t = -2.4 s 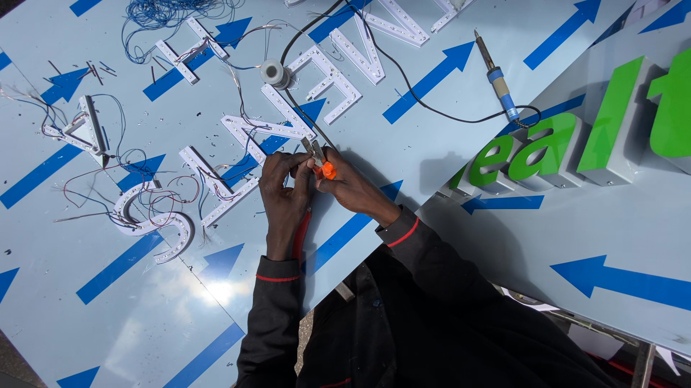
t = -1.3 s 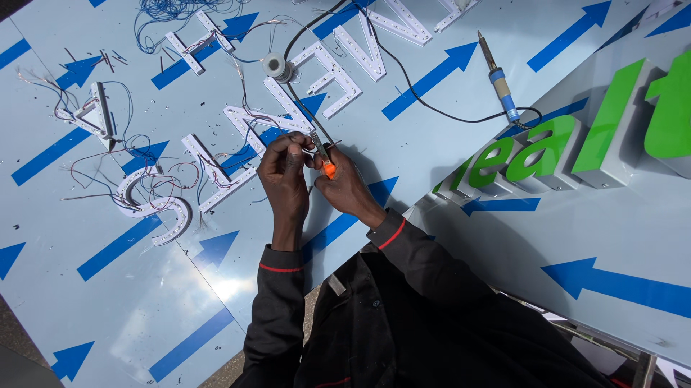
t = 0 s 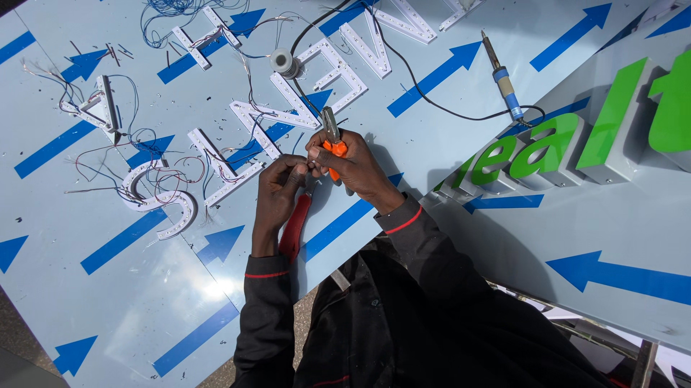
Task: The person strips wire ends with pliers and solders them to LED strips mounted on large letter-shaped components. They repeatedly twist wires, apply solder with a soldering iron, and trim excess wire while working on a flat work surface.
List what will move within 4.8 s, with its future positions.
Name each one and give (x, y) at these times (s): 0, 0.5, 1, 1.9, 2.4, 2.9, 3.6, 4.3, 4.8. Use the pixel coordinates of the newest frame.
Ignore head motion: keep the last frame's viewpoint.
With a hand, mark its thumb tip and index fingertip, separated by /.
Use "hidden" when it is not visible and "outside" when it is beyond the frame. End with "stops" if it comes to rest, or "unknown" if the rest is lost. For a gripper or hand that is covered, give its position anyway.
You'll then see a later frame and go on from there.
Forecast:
orange-handled pliers: (335, 144) (325, 142) (328, 145) (387, 140) (374, 148) (362, 154) (361, 156) (335, 156) (353, 136)
short blue wire: (308, 164) (301, 155) (299, 153) (289, 164) (316, 153) (350, 140) (347, 154) (319, 142) (316, 130)
left hand: (299, 165)/(310, 167) (296, 152)/(305, 154) (290, 154)/(300, 155) (253, 164)/(241, 155) (299, 142)/(299, 140) (347, 143)/(348, 141) (345, 163)/(353, 159) (295, 128)/(311, 128) (294, 125)/(314, 131)
right hand: (311, 148)/(307, 147) (300, 146)/(299, 151) (306, 149)/(302, 146) (375, 150)/(389, 107) (360, 155)/(356, 153) (348, 170)/(342, 136) (346, 147)/(351, 135) (325, 163)/(324, 148) (347, 155)/(338, 123)

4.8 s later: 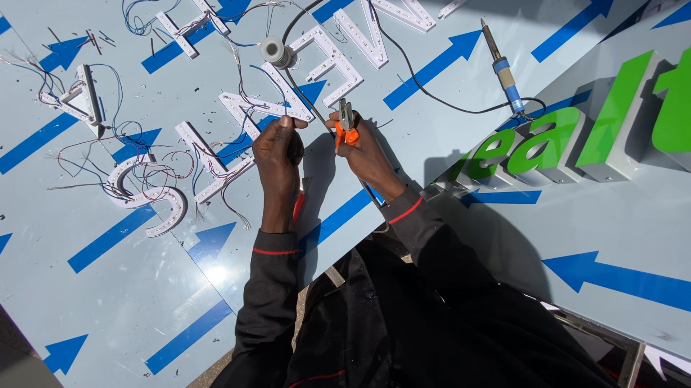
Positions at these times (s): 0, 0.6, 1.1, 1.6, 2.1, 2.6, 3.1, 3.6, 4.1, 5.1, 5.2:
orange-handled pliers: (347, 129) (340, 125) (340, 129) (345, 130) (327, 144) (363, 132) (390, 124) (408, 123) stops
short blue wire: (307, 124) (322, 138) (323, 141) (317, 158) (315, 130) (319, 123) (357, 159) (335, 134) (307, 146) (342, 124) (350, 113)
left hand: (284, 119)/(305, 125) (314, 131)/(322, 145) (315, 136)/(320, 155) (295, 132)/(294, 119) (297, 115)/(313, 116) (272, 104)/(298, 106) (333, 135)/(349, 131) (333, 146)/(344, 157) (230, 175)/(228, 169) (340, 110)/(340, 108) (354, 102)/(354, 100)
right hand: (340, 149)/(331, 116) (334, 145)/(325, 118) (336, 144)/(330, 127) (327, 146)/(330, 131) (316, 173)/(305, 152) (343, 139)/(353, 128) (389, 125)/(384, 102) (351, 118)/(344, 113) (325, 117)/(325, 112) (352, 112)/(349, 109) (358, 104)/(356, 101)

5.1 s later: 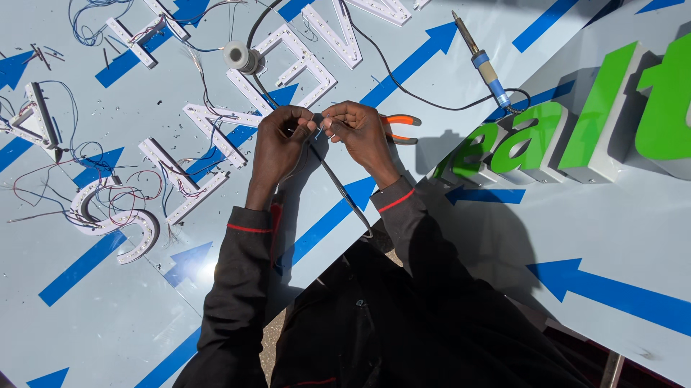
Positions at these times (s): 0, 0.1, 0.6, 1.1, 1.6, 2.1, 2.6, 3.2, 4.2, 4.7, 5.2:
short blue wire: (318, 129) (326, 116) (348, 100) (338, 90) (332, 102) stops
thin red and blue loose wires: (86, 189) (86, 189) (86, 189) (86, 189) (86, 189) (86, 189) (86, 189) (71, 182) (304, 121) (314, 122) (300, 145)
left hand: (313, 120)/(313, 116) (327, 108)/(327, 106) (346, 88)/(346, 85) (321, 69)/(325, 69) (328, 80)/(328, 75) (298, 98)/(297, 92) (269, 162)/(271, 154) (99, 175)/(97, 165) (309, 99)/(327, 98) (312, 68)/(323, 66) (296, 114)/(301, 88)
right hand: (326, 120)/(323, 116) (332, 111)/(330, 107) (351, 84)/(346, 81) (350, 85)/(348, 66) (395, 82)/(393, 73) (350, 115)/(350, 114) (352, 120)/(345, 116) (210, 214)/(211, 210) (314, 151)/(303, 145) (334, 155)/(328, 138) (313, 123)/(300, 112)

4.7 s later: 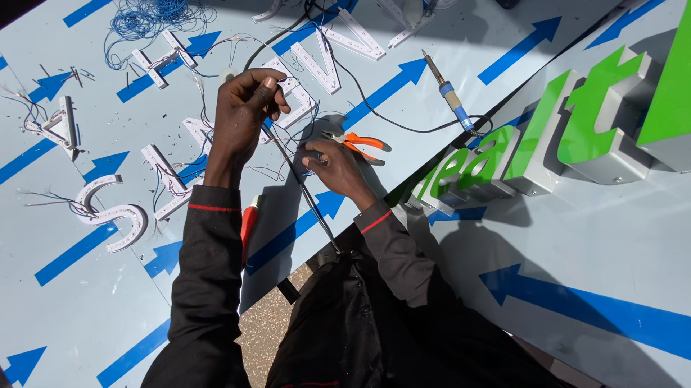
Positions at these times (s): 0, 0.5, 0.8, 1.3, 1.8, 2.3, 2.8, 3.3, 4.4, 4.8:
thin red and blue loose wires: (285, 129) (269, 147) (262, 167) (259, 156) (270, 159) (284, 159) (267, 164) (282, 152) (292, 143) (287, 143)
left hand: (274, 79)/(286, 78) (264, 118)/(272, 98) (250, 152)/(258, 139) (258, 151)/(262, 151) (270, 155)/(276, 160) (283, 162)/(288, 166) (265, 166)/(267, 171) (274, 146)/(279, 152) (291, 142)/(294, 141) (294, 97)/(295, 101)
right hand: (303, 159)/(303, 148) (277, 126)/(268, 117) (265, 150)/(264, 149) (269, 147)/(269, 149) (277, 146)/(272, 146) (291, 154)/(290, 154) (359, 115)/(353, 111) (287, 148)/(281, 137) (301, 136)/(299, 138) (316, 103)/(320, 96)

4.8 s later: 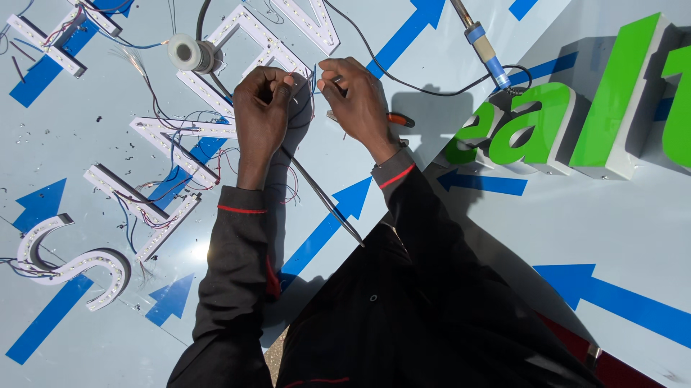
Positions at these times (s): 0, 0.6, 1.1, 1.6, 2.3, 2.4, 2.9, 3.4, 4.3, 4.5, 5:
thin red and blue loose wires: (287, 140) (298, 126) (299, 142) (295, 160) (300, 161) (301, 162) (301, 161) (302, 164) (296, 177) stops
left hand: (288, 76)/(291, 83) (294, 74)/(301, 69) (300, 88)/(303, 83) (299, 108)/(305, 104) (295, 114)/(303, 111) (293, 114)/(302, 108) (298, 111)/(304, 106) (301, 114)/(306, 111) (307, 142)/(318, 148) (304, 147)/(316, 157) (310, 151)/(319, 149)
right hand: (319, 80)/(319, 66) (307, 81)/(296, 73) (307, 93)/(305, 93) (307, 113)/(309, 112) (306, 122)/(302, 122) (306, 122)/(301, 123) (311, 119)/(306, 123) (314, 118)/(306, 129) (317, 144)/(309, 146) (315, 154)/(310, 154) (314, 151)/(316, 149)

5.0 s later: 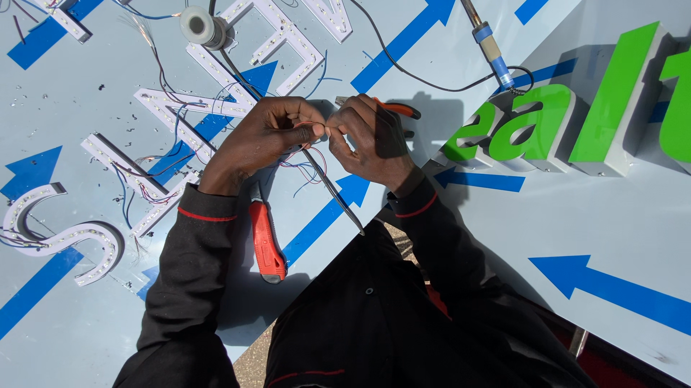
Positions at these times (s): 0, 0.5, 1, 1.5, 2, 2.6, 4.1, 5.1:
blue-handled soldering iron: (483, 32) (483, 32) (483, 32) (483, 32) (483, 32) (483, 32) (483, 32) (405, 0)
thin red and blue loose wires: (303, 156) (311, 165) (314, 167) (315, 168) (315, 168) (312, 168) (319, 158) (281, 123)
left hand: (323, 128)/(331, 127) (318, 143)/(330, 133) (325, 135)/(330, 131) (329, 134)/(334, 130) (332, 135)/(338, 130) (323, 130)/(331, 125) (344, 121)/(349, 116) outside
right hand: (325, 129)/(328, 127) (336, 129)/(343, 140) (351, 128)/(343, 135) (349, 136)/(342, 128) (342, 136)/(340, 132) (345, 131)/(344, 121) (362, 112)/(361, 125) (405, 30)/outside

